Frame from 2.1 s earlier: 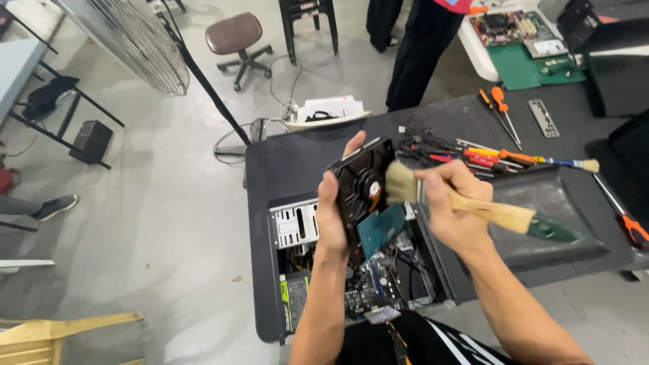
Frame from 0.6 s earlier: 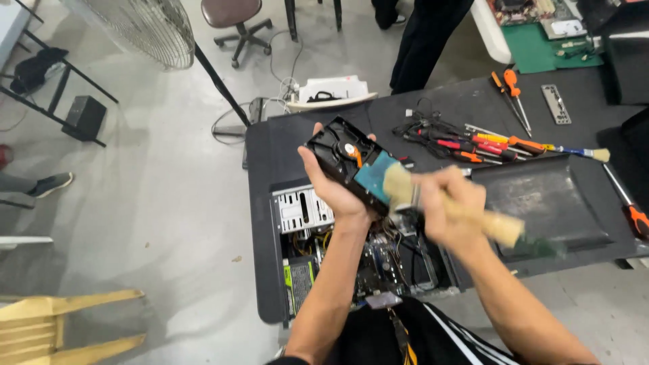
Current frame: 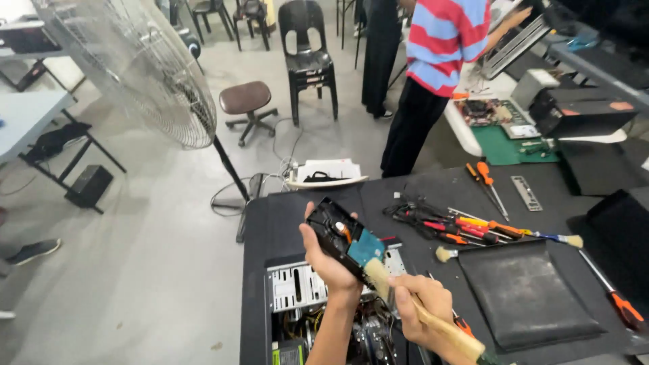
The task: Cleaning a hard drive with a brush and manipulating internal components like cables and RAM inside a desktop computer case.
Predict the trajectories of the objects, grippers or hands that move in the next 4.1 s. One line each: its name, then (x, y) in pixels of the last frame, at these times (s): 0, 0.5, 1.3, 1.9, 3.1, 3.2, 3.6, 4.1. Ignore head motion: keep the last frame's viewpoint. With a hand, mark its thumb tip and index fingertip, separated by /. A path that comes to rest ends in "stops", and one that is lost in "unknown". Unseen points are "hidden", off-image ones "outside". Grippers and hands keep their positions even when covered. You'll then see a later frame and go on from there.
3.5-inch hard drive: (346, 241) (319, 259) (383, 291) (395, 304) (355, 289) (366, 301) (358, 288) (336, 288)
wooden paintbrush with green tip: (426, 316) (399, 309) (421, 312) (438, 270) (406, 279) (415, 265) (403, 265) (388, 277)
left hand: (303, 228)/(312, 204) (289, 245)/(289, 226) (369, 260)/(384, 249) (369, 265)/(390, 250) (326, 261)/(342, 238) (343, 265)/(361, 244) (330, 263)/(352, 240) (306, 261)/(328, 240)
right hand: (400, 291)/(391, 282) (377, 298)/(370, 293) (391, 289)/(394, 307) (414, 252)/(420, 271) (388, 259)/(386, 279) (398, 242)/(390, 258) (381, 245)/(377, 260) (363, 257)/(362, 273)

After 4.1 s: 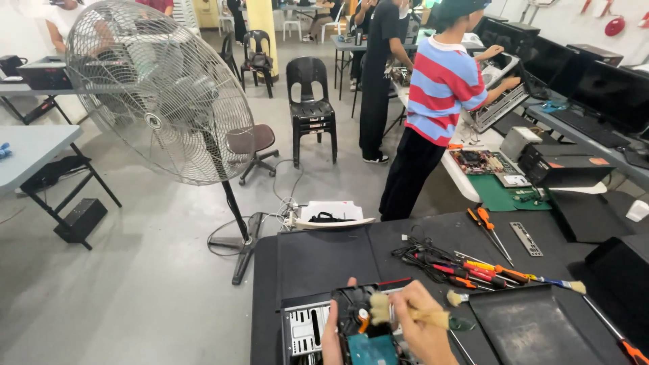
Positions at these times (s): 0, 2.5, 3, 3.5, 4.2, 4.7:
3.5-inch hard drive: (365, 328) hidden (354, 318) (377, 318) (406, 285) (396, 287)
wooden paintbrush with green tip: (421, 316) (421, 309) (397, 326) (413, 324) (472, 284) (442, 290)
right hand: (396, 296)/(394, 312) (413, 286)/(404, 295) (387, 306)/(385, 319) (403, 299)/(396, 316) (445, 245)/(435, 260) (413, 257)/(403, 274)

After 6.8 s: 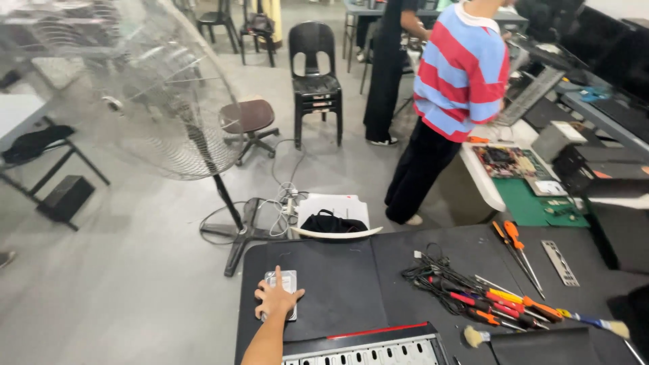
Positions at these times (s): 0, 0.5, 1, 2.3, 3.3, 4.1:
left hand: (303, 287)/(274, 265) outside outside outside outside outside

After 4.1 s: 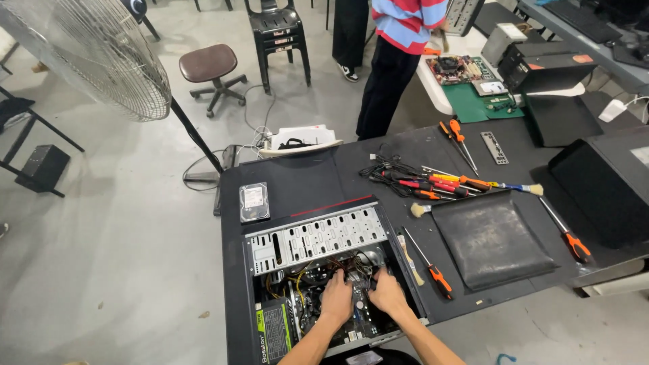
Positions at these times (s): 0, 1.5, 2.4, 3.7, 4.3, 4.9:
bundle of thin internal cables: (373, 274) (367, 275) (376, 258) (354, 276) stops
left hand: (346, 298)/(345, 290) (340, 299)/(340, 298) (335, 309)/(332, 307) (337, 306)/(332, 301) (343, 314)/(325, 292) (343, 307)/(330, 300)
right hand: (372, 291)/(376, 281) (368, 295)/(376, 295) (379, 285)/(384, 276) (323, 283)/(323, 279) (322, 276)/(322, 276) (325, 274)/(322, 268)

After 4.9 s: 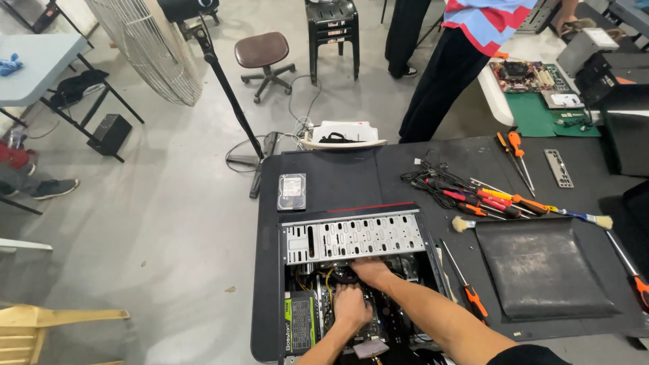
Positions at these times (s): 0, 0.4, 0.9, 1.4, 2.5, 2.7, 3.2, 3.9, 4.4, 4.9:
sleeved power cable with black connector: hidden hidden hidden hidden (349, 274) (361, 277) (285, 252) (275, 246) (297, 234) (325, 236)
bundle of thin internal cables: (388, 275) (388, 275) (388, 275) (388, 275) (388, 275) (388, 275) (388, 275) (388, 275) (369, 268) (355, 272)
left hand: (368, 304)/(356, 294) (368, 300)/(360, 302) (369, 296)/(359, 300) (373, 301)/(359, 290) (372, 302)/(361, 299) (359, 296)/(352, 293) (286, 258)/(276, 257) (281, 245)/(279, 260) (284, 235)/(274, 240) (331, 256)/(318, 241)
right hand: (353, 268)/(351, 261) (360, 279)/(364, 278) (359, 271)/(362, 274) (357, 267)/(355, 266) (365, 272)/(358, 261) (370, 279)/(373, 274) (298, 248)/(298, 244) (336, 261)/(337, 257) (339, 282)/(338, 285) (327, 304)/(322, 303)

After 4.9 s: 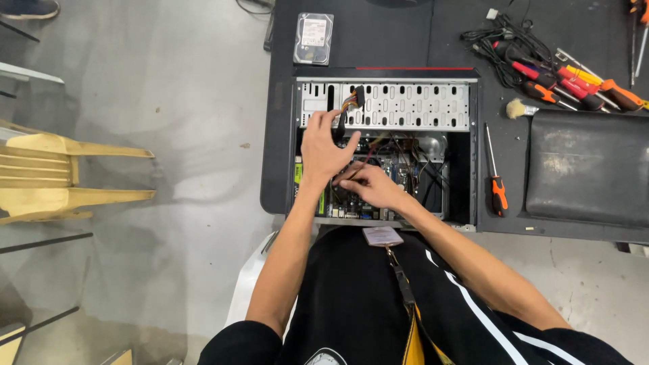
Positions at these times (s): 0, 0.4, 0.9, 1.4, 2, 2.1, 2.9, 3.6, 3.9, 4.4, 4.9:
sleeved power cable with black connector: (348, 106) (263, 114) (281, 105) stops
bundle of thin internal cables: (380, 157) (389, 152) (420, 161) (414, 156) (412, 154) (412, 154) (419, 155) (421, 166) (421, 161) stops
left hand: (352, 132)/(338, 113) (279, 129)/(275, 133) (286, 104)/(272, 108) (286, 105)/(277, 113) (292, 109)/(281, 111) stops
right hand: (338, 183)/(333, 181) (340, 184)/(336, 169) (426, 162)/(420, 155) (417, 156)/(422, 156) (414, 167)/(418, 166) (412, 168)/(418, 167) (418, 169)/(424, 163) (416, 184)/(420, 192) (412, 182)/(425, 182) (413, 182)/(422, 179) (416, 188)/(420, 192)

